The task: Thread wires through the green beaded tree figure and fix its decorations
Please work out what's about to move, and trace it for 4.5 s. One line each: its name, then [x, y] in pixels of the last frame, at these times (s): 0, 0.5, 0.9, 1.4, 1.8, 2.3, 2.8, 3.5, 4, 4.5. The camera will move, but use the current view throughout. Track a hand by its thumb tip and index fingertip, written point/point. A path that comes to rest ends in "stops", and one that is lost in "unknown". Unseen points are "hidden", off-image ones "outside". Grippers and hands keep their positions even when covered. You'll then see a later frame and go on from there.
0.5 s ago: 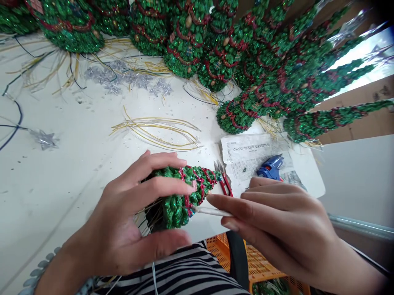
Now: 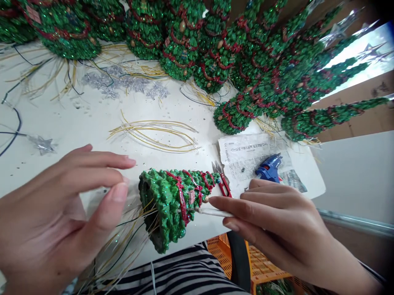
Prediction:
white tape-wrapped stick tool: [219, 213] [212, 223] [212, 229] [212, 229] [213, 228] [212, 229] [215, 230] [212, 230] stops
right hand: [228, 218]/[213, 210] [224, 229]/[214, 211] [239, 235]/[215, 216] [242, 235]/[217, 217] [231, 236]/[219, 215] [228, 239]/[217, 219] [237, 241]/[221, 218] [228, 233]/[217, 216] [230, 237]/[215, 217] [225, 237]/[213, 217]

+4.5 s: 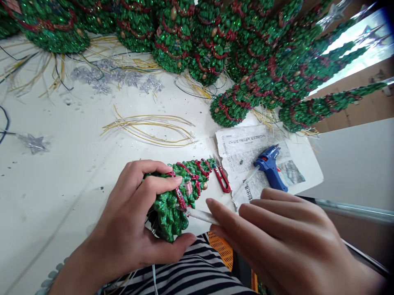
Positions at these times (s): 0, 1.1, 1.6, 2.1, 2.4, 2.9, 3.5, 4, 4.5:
left hand: [186, 221]/[179, 184] [185, 219]/[180, 183] [186, 217]/[179, 179] [185, 217]/[178, 180] [185, 217]/[178, 180] [189, 216]/[176, 178] [196, 233]/[175, 179] [197, 229]/[178, 180] [196, 229]/[177, 180]
right hand: [222, 226]/[210, 208] [227, 226]/[210, 205] [225, 228]/[213, 207] [218, 225]/[208, 204] [218, 225]/[206, 207] [214, 228]/[208, 208] [207, 225]/[199, 205] [216, 221]/[205, 208] [218, 222]/[206, 209]

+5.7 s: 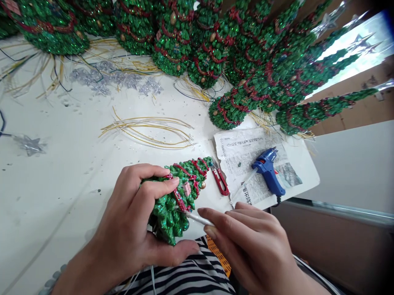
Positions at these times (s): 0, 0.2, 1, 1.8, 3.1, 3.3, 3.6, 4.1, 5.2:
white tape-wrapped stick tool: [206, 221] [204, 221] [211, 224] [212, 224] [207, 220] [205, 220] [204, 218] [258, 199] [237, 229]
left hand: [194, 231]/[175, 183] [196, 232]/[175, 183] [196, 235]/[175, 186] [195, 236]/[176, 186] [200, 240]/[177, 182] [199, 239]/[176, 182] [198, 241]/[177, 182] [194, 236]/[176, 185] [194, 232]/[180, 185]
right hand: [211, 225]/[200, 221] [206, 223]/[195, 218] [218, 226]/[207, 222] [219, 229]/[206, 220] [211, 222]/[200, 223] [209, 220]/[198, 218] [206, 221]/[195, 219] [261, 232]/[251, 198] [209, 238]/[194, 222]

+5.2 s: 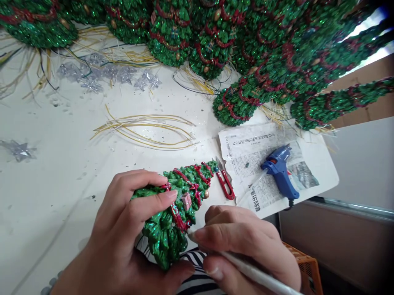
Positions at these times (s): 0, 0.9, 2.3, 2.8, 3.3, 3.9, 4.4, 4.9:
white tape-wrapped stick tool: [244, 266] [237, 234] [187, 248] hidden hidden [263, 262] [248, 272] [251, 261]
left hand: [192, 253]/[175, 198] [184, 239]/[173, 199] [195, 261]/[170, 197] [194, 277]/[174, 186] outside/[171, 186] outside/[174, 187] outside/[170, 187] outside/[171, 191]
right hand: [208, 275]/[190, 251] [202, 246]/[196, 230] [191, 272]/[178, 251] unknown

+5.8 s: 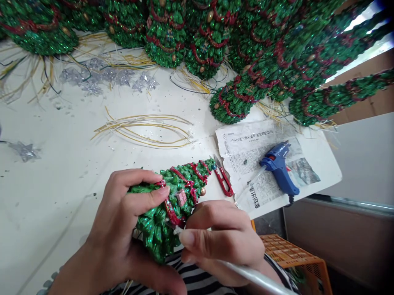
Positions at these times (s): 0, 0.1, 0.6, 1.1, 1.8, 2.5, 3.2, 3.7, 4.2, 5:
white tape-wrapped stick tool: [237, 268] [230, 274] [223, 275] [237, 258] [230, 269] [240, 266] [240, 222] hidden hidden [224, 215]
left hand: outside/[169, 187] outside/[168, 186] outside/[166, 191] outside/[166, 193] outside/[168, 192] [191, 267]/[170, 193] outside/[168, 196] [188, 277]/[169, 193] [191, 294]/[169, 193] outside/[169, 196]
right hand: [182, 255]/[179, 251] [179, 256]/[179, 254] [193, 273]/[181, 253] [186, 246]/[181, 242] [193, 270]/[187, 252] [181, 235]/[182, 250] unknown

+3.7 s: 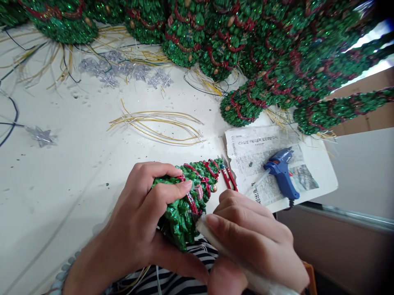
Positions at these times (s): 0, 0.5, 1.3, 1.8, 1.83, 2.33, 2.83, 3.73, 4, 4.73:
white tape-wrapped stick tool: hidden hidden [251, 206] [262, 223] [263, 224] [276, 244] [258, 188] hidden hidden [263, 212]
left hand: [208, 263]/[190, 185] [213, 278]/[190, 185] [216, 285]/[187, 188] [210, 275]/[190, 186] [209, 269]/[189, 186] [214, 279]/[189, 187] outside/[189, 189] [210, 270]/[191, 188] [212, 274]/[190, 187] [212, 286]/[189, 186]

